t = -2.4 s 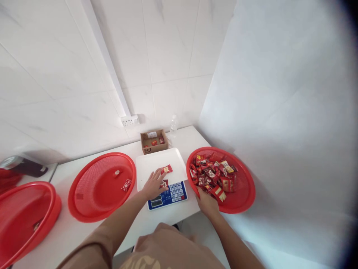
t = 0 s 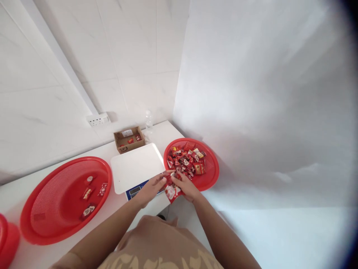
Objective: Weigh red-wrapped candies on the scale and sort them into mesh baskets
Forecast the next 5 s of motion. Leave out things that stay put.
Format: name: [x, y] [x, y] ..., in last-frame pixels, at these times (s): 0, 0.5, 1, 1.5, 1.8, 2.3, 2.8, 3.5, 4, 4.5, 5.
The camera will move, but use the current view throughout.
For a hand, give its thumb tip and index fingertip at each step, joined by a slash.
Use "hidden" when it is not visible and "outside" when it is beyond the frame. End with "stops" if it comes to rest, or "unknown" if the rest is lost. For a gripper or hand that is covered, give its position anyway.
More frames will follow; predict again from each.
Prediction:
red and white snack packet: [172, 192] [167, 189] [180, 171] [167, 170] [163, 170] [143, 167] stops
dark red candy with white picture: [175, 176] [155, 175] [136, 170] [129, 176] [119, 178] hidden hidden [95, 195] stops
left hand: [167, 179]/[170, 176] [152, 172]/[154, 176] [134, 167]/[134, 171] [127, 174]/[126, 177] [116, 176]/[116, 178] unknown
right hand: [170, 177]/[168, 172] [166, 180]/[164, 173] [180, 168]/[182, 162] [166, 167]/[167, 161] [161, 168]/[163, 162] [160, 165]/[162, 156] [184, 177]/[185, 171] [187, 165]/[185, 162] [181, 173]/[181, 165] unknown

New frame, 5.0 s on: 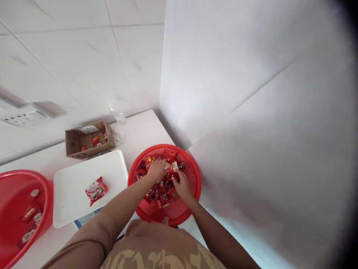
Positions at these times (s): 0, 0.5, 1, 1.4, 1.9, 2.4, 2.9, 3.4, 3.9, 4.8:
red and yellow snack packet: hidden hidden hidden hidden [151, 168] [144, 173] [76, 218] [64, 231] [68, 198] [59, 196]
plain red square packet: hidden [176, 166] [176, 166] [178, 173] [180, 179] [178, 185] outside [56, 254] [94, 202] [150, 199]
small orange-red candy: hidden hidden hidden hidden hidden hidden hidden hidden [63, 217] [54, 240]
left hand: [168, 170]/[167, 161] [166, 184]/[166, 176] [166, 170]/[167, 161] [164, 184]/[168, 182] [156, 167]/[154, 164] [149, 173]/[146, 167] [84, 216]/[84, 204] [69, 233]/[81, 223] [70, 200]/[75, 199] [61, 229]/[67, 220]
right hand: [174, 176]/[174, 169] [173, 171]/[175, 162] [174, 189]/[170, 180] [175, 174]/[176, 162] [175, 176]/[175, 171] [180, 173]/[182, 171] [101, 227]/[106, 217] [87, 225]/[96, 214] [102, 194]/[108, 192] [145, 208]/[144, 207]

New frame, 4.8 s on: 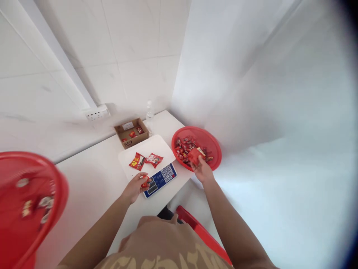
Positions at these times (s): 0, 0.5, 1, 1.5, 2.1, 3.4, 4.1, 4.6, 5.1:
red mesh basket: hidden [57, 198] [57, 198] [57, 198] [57, 198] [57, 198] [44, 207] [67, 199] [85, 193]
red and white snack packet: [154, 159] [157, 158] [156, 150] [149, 158] [134, 168] [194, 152] stops
plain red square packet: [194, 157] [193, 146] [193, 146] [193, 146] [193, 146] hidden hidden hidden hidden
small orange-red candy: [145, 185] [146, 178] [147, 170] [148, 162] [130, 175] [151, 179] [191, 186] stops
small red and gold candy: hidden hidden hidden [176, 147] [153, 156] stops
left hand: [148, 176]/[147, 174] [153, 166]/[156, 157] [157, 149]/[157, 152] [145, 156]/[147, 158] [129, 168]/[132, 170] [154, 179]/[152, 179] [99, 178]/[90, 172] unknown
right hand: [197, 155]/[196, 155] [183, 158]/[182, 155] [183, 153]/[181, 149] [174, 147]/[174, 149] [159, 151]/[158, 149] unknown

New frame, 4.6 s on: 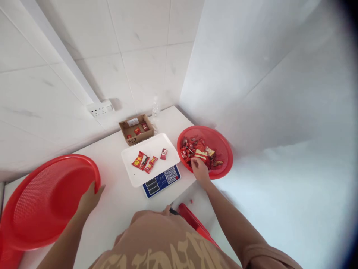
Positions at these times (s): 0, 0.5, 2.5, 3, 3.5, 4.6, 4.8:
red mesh basket: [68, 197] [86, 191] [87, 194] stops
red and yellow snack packet: [140, 161] [140, 161] [97, 179] [96, 184] stops
square red and white candy: hidden hidden hidden hidden hidden [172, 152] [158, 160]
red candy with white label: hidden hidden hidden hidden hidden [166, 164] [153, 168]
right hand: [193, 163]/[190, 160] [187, 160]/[186, 155] [139, 165]/[140, 154] [184, 159]/[186, 150] [191, 155]/[188, 155] [172, 153]/[170, 151] [155, 163]/[156, 161]

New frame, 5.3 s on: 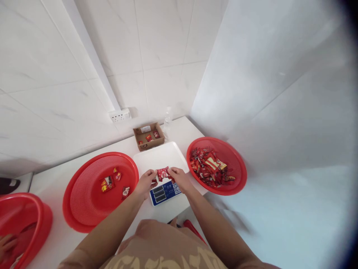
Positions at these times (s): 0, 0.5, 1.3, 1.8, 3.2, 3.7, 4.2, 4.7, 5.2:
square red and white candy: [163, 174] [163, 165] stops
red candy with white label: [154, 182] [155, 175] [157, 180] [155, 183] [144, 189] [150, 194] [156, 198] [153, 195] [169, 188]
small orange-red candy: hidden hidden [160, 182] [158, 182] [148, 185] [156, 189] [162, 192] [175, 170] [175, 170]
bunch of red-wrapped candies: hidden hidden hidden [207, 172] [170, 161] stops
left hand: [158, 169]/[156, 174] [156, 174]/[154, 173] [159, 177]/[158, 172] [158, 181]/[157, 173] [150, 181]/[150, 177] [158, 186]/[158, 183] [164, 186]/[162, 191] [157, 179]/[157, 183] [169, 182]/[167, 182]
right hand: [167, 168]/[169, 175] [170, 165]/[170, 164] [193, 165]/[192, 159] [207, 175]/[205, 171] [177, 164]/[180, 157] [171, 173]/[169, 169] [162, 194]/[160, 190] [176, 178]/[174, 172] [169, 193]/[166, 186]

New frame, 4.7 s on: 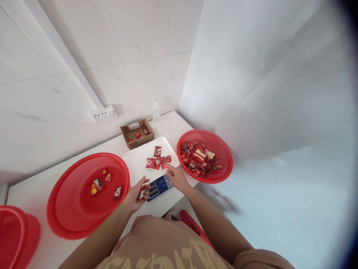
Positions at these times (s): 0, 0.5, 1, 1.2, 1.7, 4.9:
red candy with white label: [144, 193] [159, 184] [194, 164] [205, 166] hidden hidden
left hand: [147, 177]/[148, 180] [159, 178]/[157, 178] [144, 175]/[143, 172] [133, 180]/[132, 173] [138, 180]/[138, 172] unknown
right hand: [167, 173]/[164, 167] [159, 188]/[156, 182] [196, 168]/[193, 162] [207, 169]/[204, 161] [182, 161]/[181, 156] [192, 172]/[191, 171]

